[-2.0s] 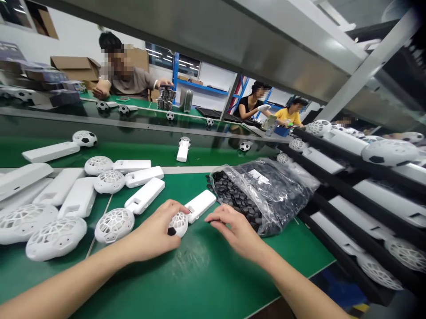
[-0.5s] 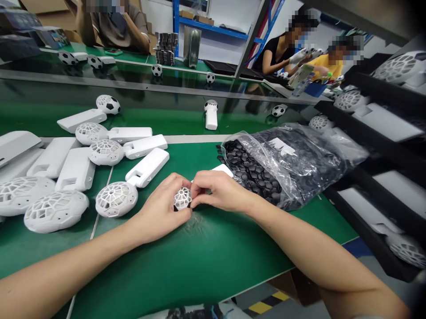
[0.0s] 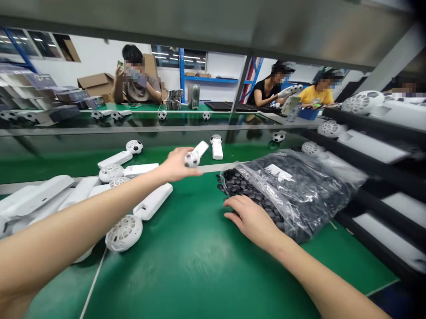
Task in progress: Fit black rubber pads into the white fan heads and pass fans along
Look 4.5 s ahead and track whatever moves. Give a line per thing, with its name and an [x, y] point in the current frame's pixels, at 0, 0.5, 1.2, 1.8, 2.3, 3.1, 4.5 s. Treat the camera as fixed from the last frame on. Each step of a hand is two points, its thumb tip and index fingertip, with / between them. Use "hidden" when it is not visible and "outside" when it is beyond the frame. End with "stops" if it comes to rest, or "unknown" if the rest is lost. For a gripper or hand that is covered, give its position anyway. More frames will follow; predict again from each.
white soccer-ball handheld fan: [196, 154] [171, 146] stops
white soccer-ball handheld fan: [140, 215] [160, 240] [184, 226] [181, 230] [181, 233] [173, 214] [177, 212]
black rubber pad: hidden [234, 213] [224, 212] [198, 235] [202, 231] [189, 229] [186, 232]
black rubber pad: hidden hidden hidden hidden hidden [212, 223] [202, 235]
left hand: [201, 170]/[195, 149] [150, 273]/[173, 246] [203, 238]/[199, 208] [202, 239]/[199, 204] [201, 233]/[200, 210] [179, 221]/[202, 204] [199, 239]/[206, 213]
right hand: [228, 211]/[224, 206] [235, 208]/[233, 209] [221, 215]/[216, 210] [204, 237]/[203, 238] [205, 220]/[208, 213] [214, 222]/[211, 223] [222, 180]/[222, 179]

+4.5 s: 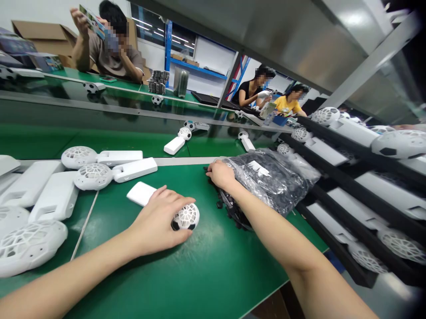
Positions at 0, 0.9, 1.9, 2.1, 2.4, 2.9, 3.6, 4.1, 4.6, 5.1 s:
white soccer-ball handheld fan: [165, 206] [175, 213] [178, 207] [181, 204] [180, 203] [182, 198] [177, 197] [169, 204] [158, 212] [184, 205]
black rubber pad: [192, 227] [175, 230] hidden hidden hidden hidden hidden hidden hidden hidden
black rubber pad: [207, 169] [199, 222] [190, 228] [189, 228] [189, 232] [191, 230] [188, 226] [179, 223] [169, 220] [159, 216]
left hand: [189, 231]/[196, 205] [183, 235]/[197, 214] [189, 233]/[196, 219] [191, 233]/[196, 221] [188, 235]/[195, 221] [190, 232]/[196, 220] [184, 233]/[193, 214] unknown
right hand: [208, 174]/[208, 172] [202, 221]/[198, 224] [190, 227]/[195, 225] [190, 229]/[196, 226] [190, 231]/[196, 226] [191, 229]/[197, 227] [197, 168]/[198, 170] unknown

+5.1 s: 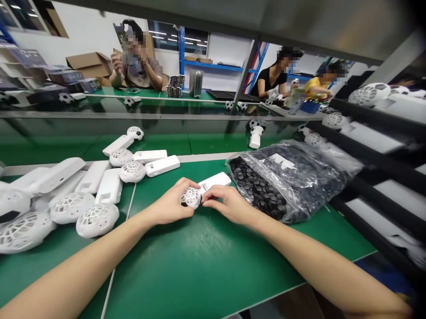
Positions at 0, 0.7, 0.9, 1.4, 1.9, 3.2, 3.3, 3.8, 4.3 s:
white soccer-ball handheld fan: [205, 189] [212, 157] [210, 147] stops
white soccer-ball handheld fan: [149, 168] [149, 168] [149, 168] [164, 189] [178, 222] [174, 210] [174, 210] [174, 210] [176, 207]
white soccer-ball handheld fan: [137, 157] [137, 157] [137, 157] [137, 157] [137, 157] [172, 154] [173, 154] [153, 178] [153, 178]
black rubber pad: hidden hidden hidden hidden [232, 193] [214, 196] [214, 197] [215, 203] [196, 213]
left hand: [191, 209]/[200, 191] [204, 175]/[204, 159] [188, 156]/[181, 139] [168, 215]/[180, 181] [195, 218]/[201, 188] [169, 168]/[181, 152] [166, 166]/[177, 152] [180, 208]/[184, 179] [202, 217]/[202, 187]
right hand: [204, 202]/[203, 205] [214, 188]/[216, 187] [246, 187]/[244, 185] [239, 191]/[235, 186] [237, 190]/[235, 194] [222, 195]/[220, 199] [222, 196]/[221, 199] [216, 203]/[214, 206] [200, 214]/[204, 212]

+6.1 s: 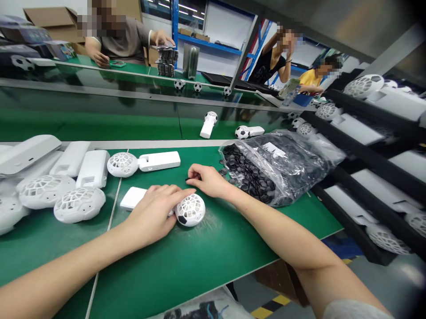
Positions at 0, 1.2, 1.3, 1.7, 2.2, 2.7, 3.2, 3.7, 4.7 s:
white soccer-ball handheld fan: [165, 205] [166, 200] [165, 201] [166, 201] [165, 202] [165, 201] [173, 205] [189, 216] [195, 202]
black rubber pad: [188, 182] [208, 210] [213, 207] [213, 205] [198, 218] [197, 216] [198, 234] [198, 254] hidden
black rubber pad: hidden hidden hidden hidden hidden hidden hidden [210, 174] [200, 235]
left hand: [170, 210]/[195, 192] [199, 227]/[194, 191] [200, 226]/[194, 191] [198, 227]/[194, 192] [202, 225]/[194, 193] [199, 218]/[195, 196] [206, 227]/[203, 204] [211, 270]/[215, 220] [197, 239]/[208, 215]
right hand: [190, 180]/[190, 179] [215, 212]/[204, 210] [216, 208]/[212, 210] [219, 204]/[213, 206] [200, 216]/[202, 217] [199, 216]/[206, 209] [208, 180]/[208, 175] [210, 174]/[211, 173] [199, 239]/[210, 235]

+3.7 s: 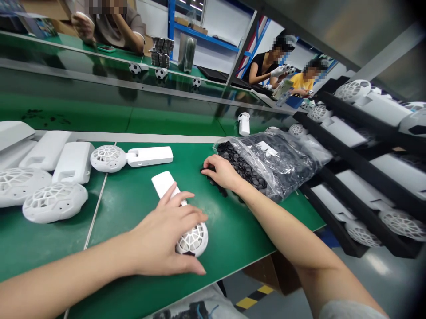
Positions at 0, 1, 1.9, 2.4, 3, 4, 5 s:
white soccer-ball handheld fan: [180, 214] [186, 199] [186, 204] [182, 189] [191, 192] [201, 122] [201, 122]
white soccer-ball handheld fan: [130, 158] [130, 158] [130, 158] [130, 158] [130, 158] [136, 167] [146, 202]
white soccer-ball handheld fan: hidden hidden outside outside outside outside [76, 105]
black rubber pad: [189, 254] hidden [171, 235] hidden hidden hidden hidden
black rubber pad: [203, 171] [191, 235] [188, 237] [168, 211] [167, 212] hidden hidden
black rubber pad: hidden hidden [204, 163] [204, 172] [182, 208] hidden hidden
left hand: [201, 270]/[207, 219] [188, 238]/[200, 214] [186, 246]/[198, 216] [173, 220]/[182, 189] [181, 213]/[182, 191] [127, 188]/[135, 153] [89, 102]/[84, 98]
right hand: [203, 172]/[204, 171] [190, 239]/[201, 235] [203, 164]/[204, 161] [208, 174]/[202, 173] [182, 208]/[186, 206] [222, 180]/[217, 181] unknown

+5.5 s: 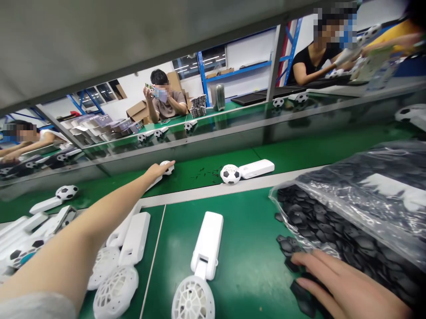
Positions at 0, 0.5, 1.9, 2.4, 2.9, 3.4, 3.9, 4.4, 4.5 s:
left hand: [167, 167]/[164, 167] [177, 166]/[172, 166] unknown

